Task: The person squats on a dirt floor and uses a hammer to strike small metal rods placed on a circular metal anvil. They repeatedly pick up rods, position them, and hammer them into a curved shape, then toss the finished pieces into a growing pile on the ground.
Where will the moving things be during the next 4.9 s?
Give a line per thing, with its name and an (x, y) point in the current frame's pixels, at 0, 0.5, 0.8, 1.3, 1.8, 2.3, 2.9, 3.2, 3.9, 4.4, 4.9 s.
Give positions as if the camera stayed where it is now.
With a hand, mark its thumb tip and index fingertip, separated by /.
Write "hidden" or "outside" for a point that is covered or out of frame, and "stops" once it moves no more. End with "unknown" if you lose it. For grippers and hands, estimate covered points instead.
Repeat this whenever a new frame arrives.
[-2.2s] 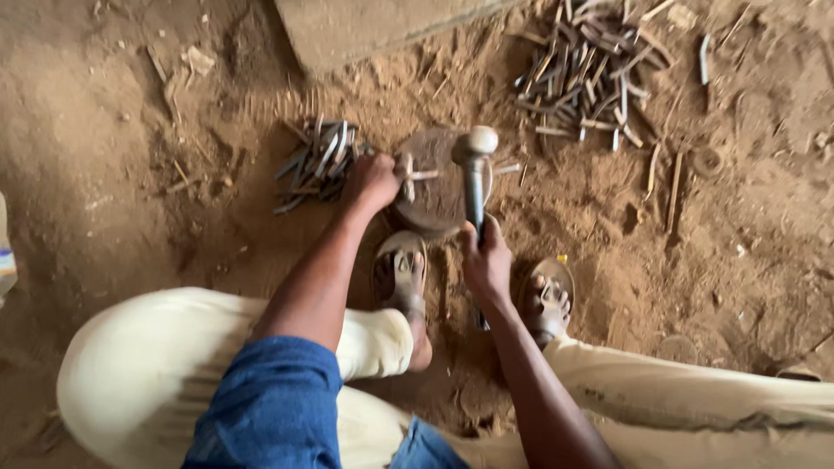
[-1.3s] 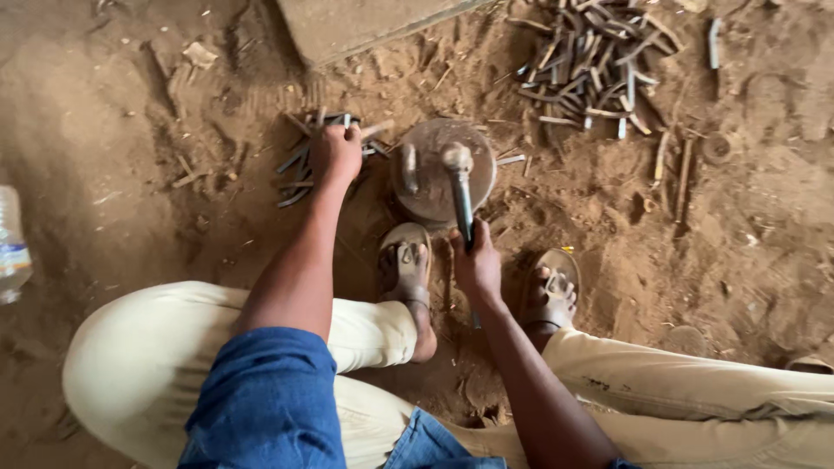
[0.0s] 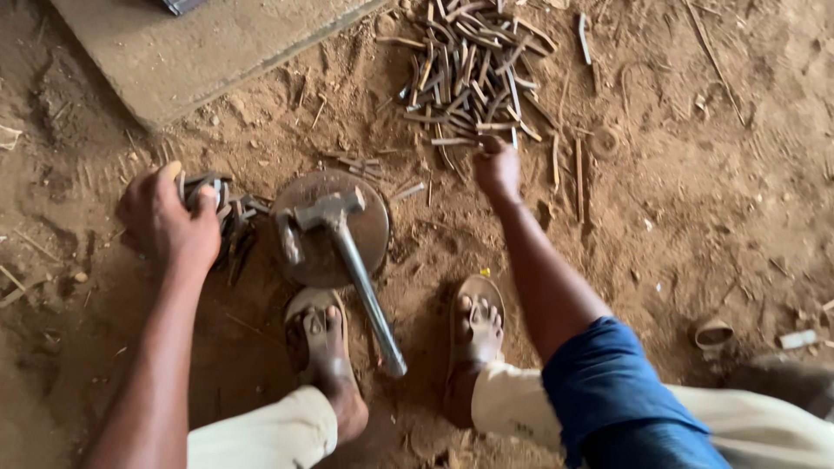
metal-handled hammer: (354, 267) (354, 267) (354, 267) (354, 267) (354, 267) (376, 246) (386, 247) (375, 251) (394, 231) (412, 226) (383, 235)
short curved metal rod: hidden hidden hidden (409, 122) (304, 205) (297, 201) (316, 209) stops
left hand: (208, 194)/(174, 168) (222, 199)/(195, 169) (244, 180)/(214, 146) (289, 161)/(272, 142) (289, 197)/(285, 199) (284, 192)/(282, 197) (302, 192)/(282, 210) (302, 194)/(290, 217) (303, 192)/(295, 214) (299, 192)/(296, 218) (298, 198)/(291, 219)
right hand: (481, 137)/(471, 128) (498, 124)/(498, 123) (500, 137)/(497, 126) (415, 120)/(416, 116) (371, 227)/(398, 217) (378, 258)/(365, 264) (388, 247)/(390, 254) (378, 257)/(381, 263) (388, 268)/(395, 249) (407, 251)/(408, 243) (389, 248)/(394, 254)

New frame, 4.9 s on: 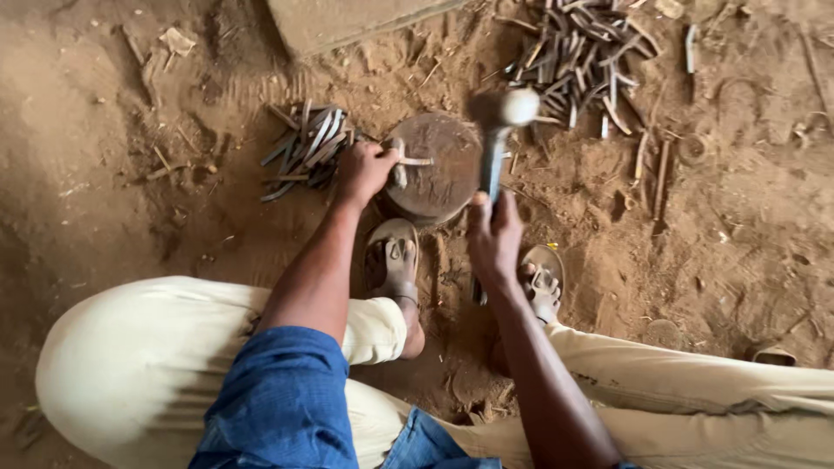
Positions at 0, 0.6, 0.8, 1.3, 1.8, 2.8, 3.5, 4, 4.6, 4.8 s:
metal-handled hammer: (490, 172) (460, 204) (462, 204) (458, 208) (453, 193) (452, 213) (452, 213) (460, 199) (478, 197) (473, 191)
short curved metal rod: (412, 162) (404, 154) (393, 141) hidden hidden hidden hidden hidden hidden hidden
short curved metal rod: (547, 120) (547, 120) (547, 120) (547, 120) (547, 120) (549, 112) (410, 143) (395, 135) (408, 161) (411, 162)
left hand: (400, 145)/(388, 165) (391, 140)/(386, 156) (376, 134)/(371, 157) (317, 138)/(299, 154) (330, 131)/(312, 129) (350, 124)/(340, 114) (412, 135)/(408, 142) (380, 127)/(380, 130) (397, 146)/(382, 160) (397, 146)/(386, 170)
right hand: (481, 196)/(481, 205) (454, 215)/(463, 225) (453, 212)/(460, 226) (447, 217)/(453, 228) (447, 230)/(459, 206) (537, 109)/(535, 109) (458, 147)/(468, 142) (449, 217)/(448, 221) (465, 208)/(475, 203) (461, 211)/(470, 203)

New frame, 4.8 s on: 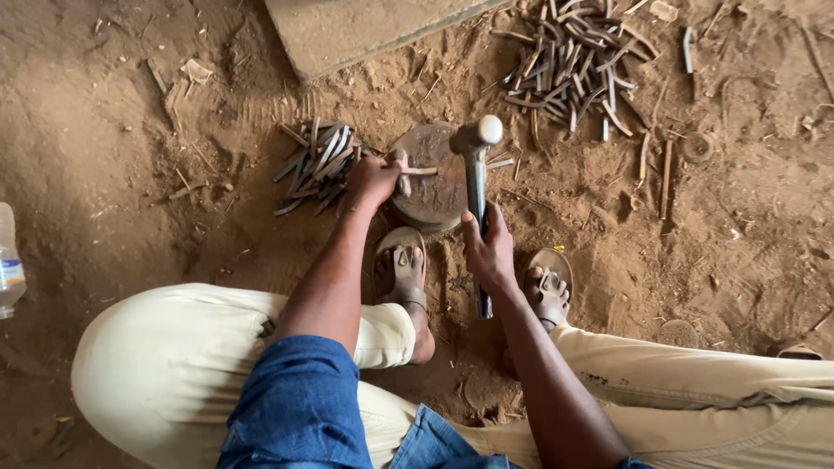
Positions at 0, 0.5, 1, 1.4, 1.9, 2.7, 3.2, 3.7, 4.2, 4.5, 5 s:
metal-handled hammer: (477, 195) (482, 178) (474, 184) (463, 203) (460, 206) (500, 169) (497, 174) (478, 206) (488, 185) (455, 191) (450, 193)
right hand: (467, 217)/(476, 209) (473, 207)/(475, 201) (467, 209)/(471, 212) (457, 218)/(466, 219) (459, 222)/(465, 225) (483, 203)/(482, 199) (486, 203)/(486, 207) (467, 220)/(475, 222) (480, 202)/(477, 207) (454, 206)/(448, 210) (450, 210)/(449, 213)

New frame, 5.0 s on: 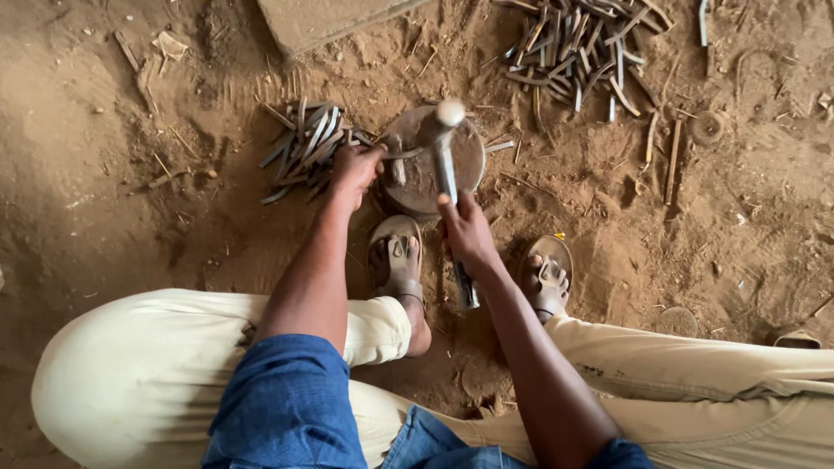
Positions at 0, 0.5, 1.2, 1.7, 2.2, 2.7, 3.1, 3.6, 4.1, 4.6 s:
metal-handled hammer: (447, 180) (495, 158) (486, 185) (524, 156) (464, 200) (458, 201) (457, 193) (448, 191) (450, 201) (452, 200)
left hand: (386, 144)/(385, 158) (393, 144)/(386, 162) (399, 138)/(385, 146) (397, 142)/(383, 145) (393, 140)/(381, 154) (316, 124)/(278, 130) (326, 123)/(295, 119) (338, 123)/(306, 114) (340, 115)/(306, 101) (337, 71)/(299, 48)
right hand: (447, 196)/(446, 199) (472, 192)/(474, 183) (467, 201)/(468, 195) (495, 188)/(492, 183) (452, 209)/(463, 219) (448, 208)/(455, 215) (448, 212)/(461, 209) (446, 222)/(461, 210) (452, 200)/(472, 189) (450, 201)/(469, 193)

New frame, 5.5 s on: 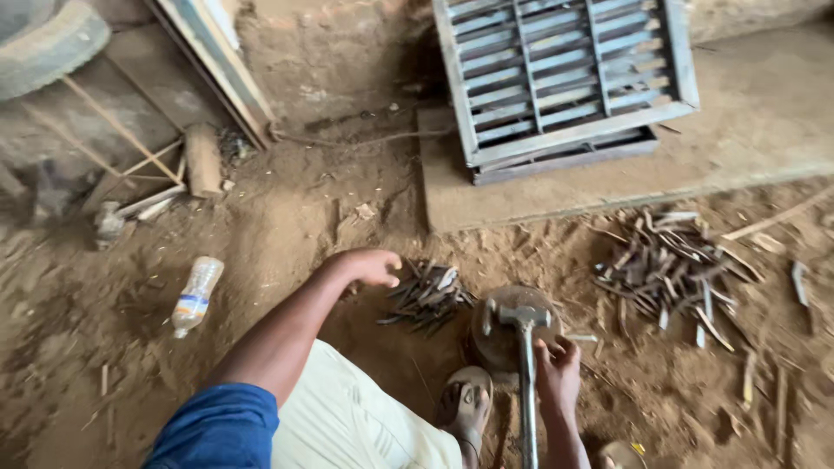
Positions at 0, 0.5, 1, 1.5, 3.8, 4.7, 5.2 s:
left hand: (398, 286)/(401, 267) (393, 263)/(397, 245) (376, 261)/(380, 244) (375, 256)/(377, 239) (223, 369)/(199, 337) unknown

